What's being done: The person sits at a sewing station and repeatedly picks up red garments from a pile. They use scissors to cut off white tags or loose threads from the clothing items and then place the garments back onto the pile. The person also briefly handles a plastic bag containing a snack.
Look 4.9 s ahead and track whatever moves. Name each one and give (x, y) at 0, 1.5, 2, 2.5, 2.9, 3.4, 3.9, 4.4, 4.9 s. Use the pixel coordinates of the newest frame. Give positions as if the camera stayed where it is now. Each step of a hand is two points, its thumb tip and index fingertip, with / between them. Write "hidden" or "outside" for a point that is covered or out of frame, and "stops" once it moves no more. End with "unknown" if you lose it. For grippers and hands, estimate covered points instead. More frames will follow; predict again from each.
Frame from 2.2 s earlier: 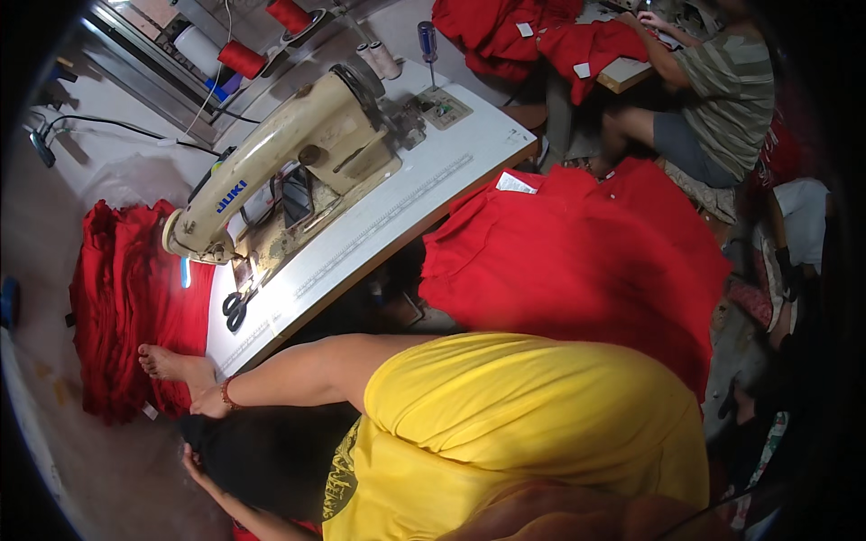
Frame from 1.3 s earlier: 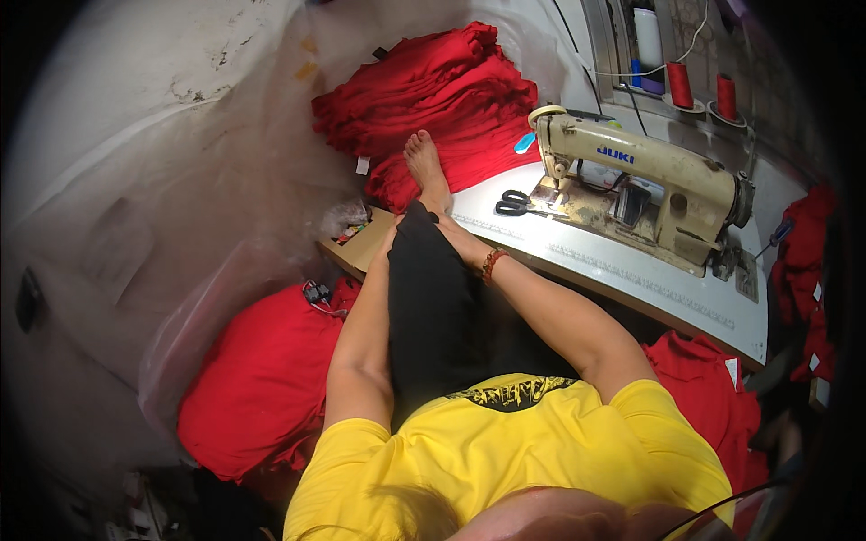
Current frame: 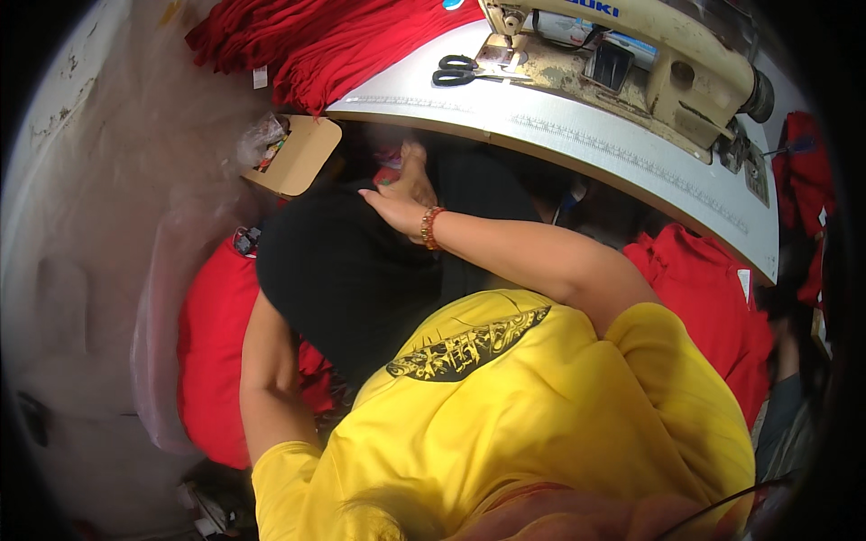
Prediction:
red T-shirt with white neck tape: (216, 352) (216, 352) (216, 352) (216, 352) (213, 345) (240, 316) (233, 141) (444, 236) (444, 216)
left hand: (311, 206)/(311, 198) (398, 257)/(388, 250) (397, 248)/(383, 237) (293, 261)/(283, 237) (267, 260)/(266, 249) (218, 241)/(221, 245) (332, 126)/(324, 108) (429, 235)/(434, 228) (453, 206)/(440, 199)
right hand: (359, 192)/(374, 196) (603, 189)/(579, 134) (607, 185)/(575, 130) (612, 171)/(579, 115) (605, 171)/(571, 115) (587, 162)/(567, 115) (390, 87)/(359, 84) (546, 249)/(541, 227) (497, 214)/(494, 207)

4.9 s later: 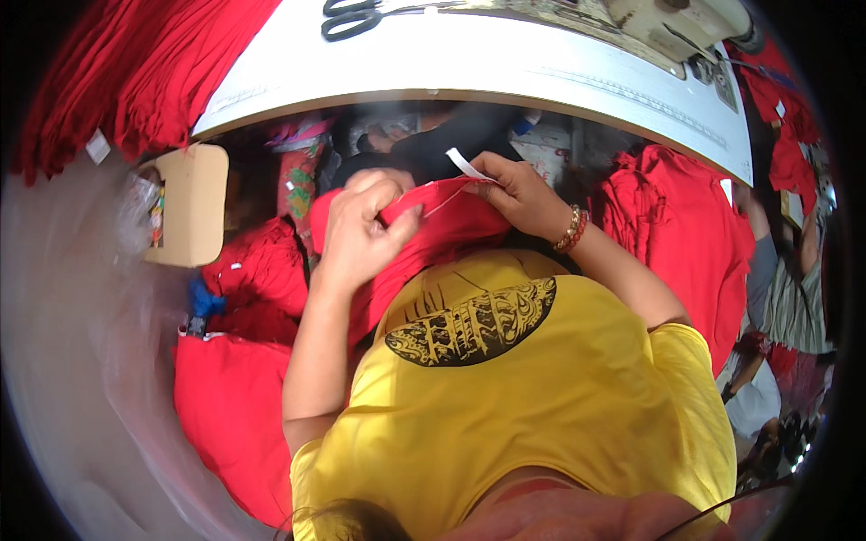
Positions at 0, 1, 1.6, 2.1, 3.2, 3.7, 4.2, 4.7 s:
red T-shirt with white neck tape: (426, 237) (389, 234) (380, 233) (384, 236) (361, 254) (358, 254) (407, 232) (360, 242)
left hand: (421, 207)/(401, 205) (453, 213)/(456, 207) (458, 254)/(472, 247) (487, 260)/(493, 248) (423, 217)/(413, 191) (408, 218)/(401, 203) (342, 174)/(347, 166) (422, 184)/(422, 177)
right hand: (468, 189)/(459, 179) (471, 216)/(478, 200) (464, 147)/(464, 155) (469, 180)/(477, 167) (449, 210)/(436, 197) (450, 212)/(438, 203) (445, 224)/(442, 198) (472, 195)/(464, 127)

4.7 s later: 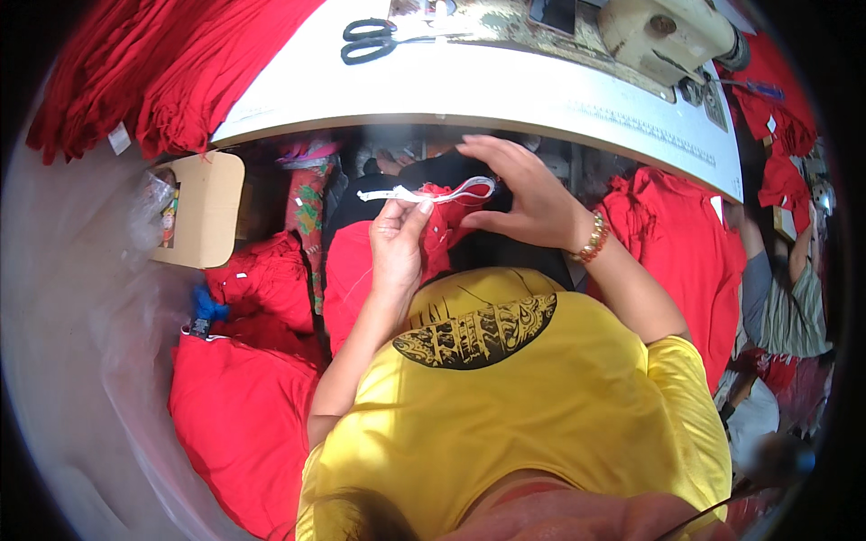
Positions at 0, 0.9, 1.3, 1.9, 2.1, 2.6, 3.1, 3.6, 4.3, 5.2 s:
black-handled scissors: (387, 41) (387, 41) (387, 41) (387, 41) (387, 41) (387, 41) (374, 54) (368, 245) (422, 253) (418, 263)
red T-shirt with white neck tape: (365, 257) (367, 262) (365, 266) (363, 267) (364, 266) (407, 253) (398, 256) (407, 253) (387, 250) (389, 249)
left hand: (426, 204)/(427, 197) (398, 205)/(407, 189) (420, 194)/(429, 187) (432, 191)/(435, 183) (435, 190)/(433, 182) (448, 174)/(447, 152) (358, 59)/(363, 40) (349, 274)/(351, 255) (410, 286)/(407, 261) (406, 295)/(407, 273)
right hand: (473, 214)/(467, 151) (455, 204)/(449, 203) (458, 204)/(450, 204) (462, 200)/(454, 203) (464, 204)/(457, 205) (460, 194)/(452, 196) (465, 187)/(452, 193) (466, 189)/(453, 191) (457, 214)/(452, 216) (456, 224)/(451, 229)

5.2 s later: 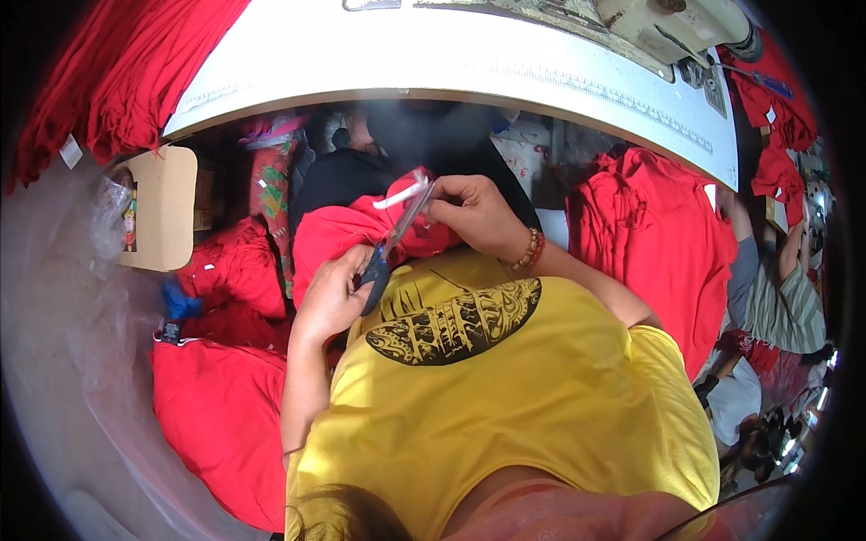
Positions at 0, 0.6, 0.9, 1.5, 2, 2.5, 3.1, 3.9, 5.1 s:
black-handled scissors: (387, 249) (277, 32) (278, 16) stops
red T-shirt with white neck tape: (355, 237) (362, 246) (422, 219) (315, 42) (391, 312) (374, 210) (341, 234) (463, 140) (463, 140)
red T-shirt with white neck tape: (221, 419) (221, 419) (221, 419) (221, 419) (221, 419) (221, 419) (227, 452) (179, 430) (368, 256)
left hand: (375, 284)/(376, 260) (267, 47)/(241, 48) (411, 218)/(388, 184) unknown
right hand: (426, 208)/(422, 213) (456, 198)/(451, 190) (463, 178)/(458, 170) unknown

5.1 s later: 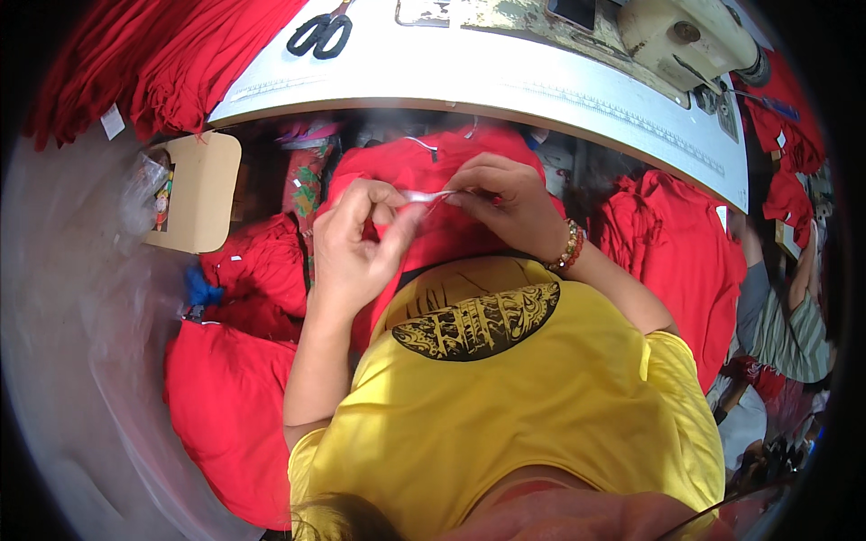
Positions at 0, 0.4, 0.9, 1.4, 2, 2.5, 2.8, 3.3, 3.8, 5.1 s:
red T-shirt with white neck tape: (426, 237) (438, 232) (435, 216) (426, 210) (412, 197) (415, 199) (415, 198) (411, 207) (415, 230) (430, 232)
left hand: (412, 211)/(396, 204) (435, 202)/(430, 189) (426, 260)/(427, 250) (442, 276)/(443, 261) (418, 237)/(404, 211) (420, 237)/(406, 225) (417, 230)/(403, 223) (411, 248)/(398, 234) (424, 232)/(409, 223) (427, 222)/(428, 208)
right hand: (455, 202)/(453, 188) (449, 204)/(446, 195) (511, 191)/(511, 198) (463, 196)/(457, 185) (441, 220)/(425, 209) (442, 224)/(426, 215) (440, 232)/(430, 212) (493, 203)/(496, 196) (450, 231)/(444, 211) (459, 217)/(450, 207)

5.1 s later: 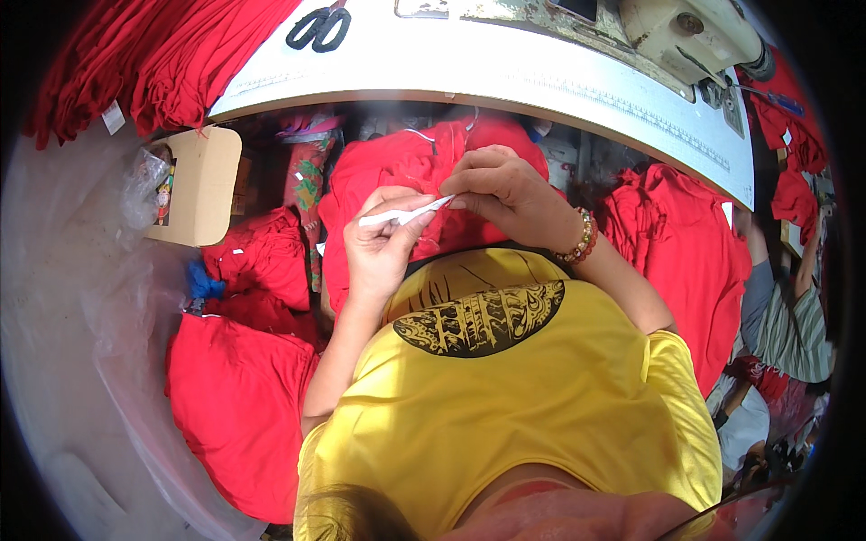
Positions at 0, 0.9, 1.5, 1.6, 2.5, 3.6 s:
black-handled scissors: (329, 19) (329, 19) (329, 19) (329, 19) (318, 110) (421, 232)
red T-shirt with white neck tape: (426, 223) (438, 225) (437, 225) (437, 224) (432, 201) (400, 201)
left hand: (426, 214)/(427, 199) (430, 205)/(431, 200) (425, 191)/(405, 177) (424, 191)/(398, 173) (293, 141)/(306, 126) (403, 268)/(409, 244)
right hand: (458, 208)/(449, 199) (446, 213)/(434, 189) (446, 203)/(438, 199) (444, 203)/(436, 199) (491, 167)/(477, 160) (472, 187)/(461, 185)

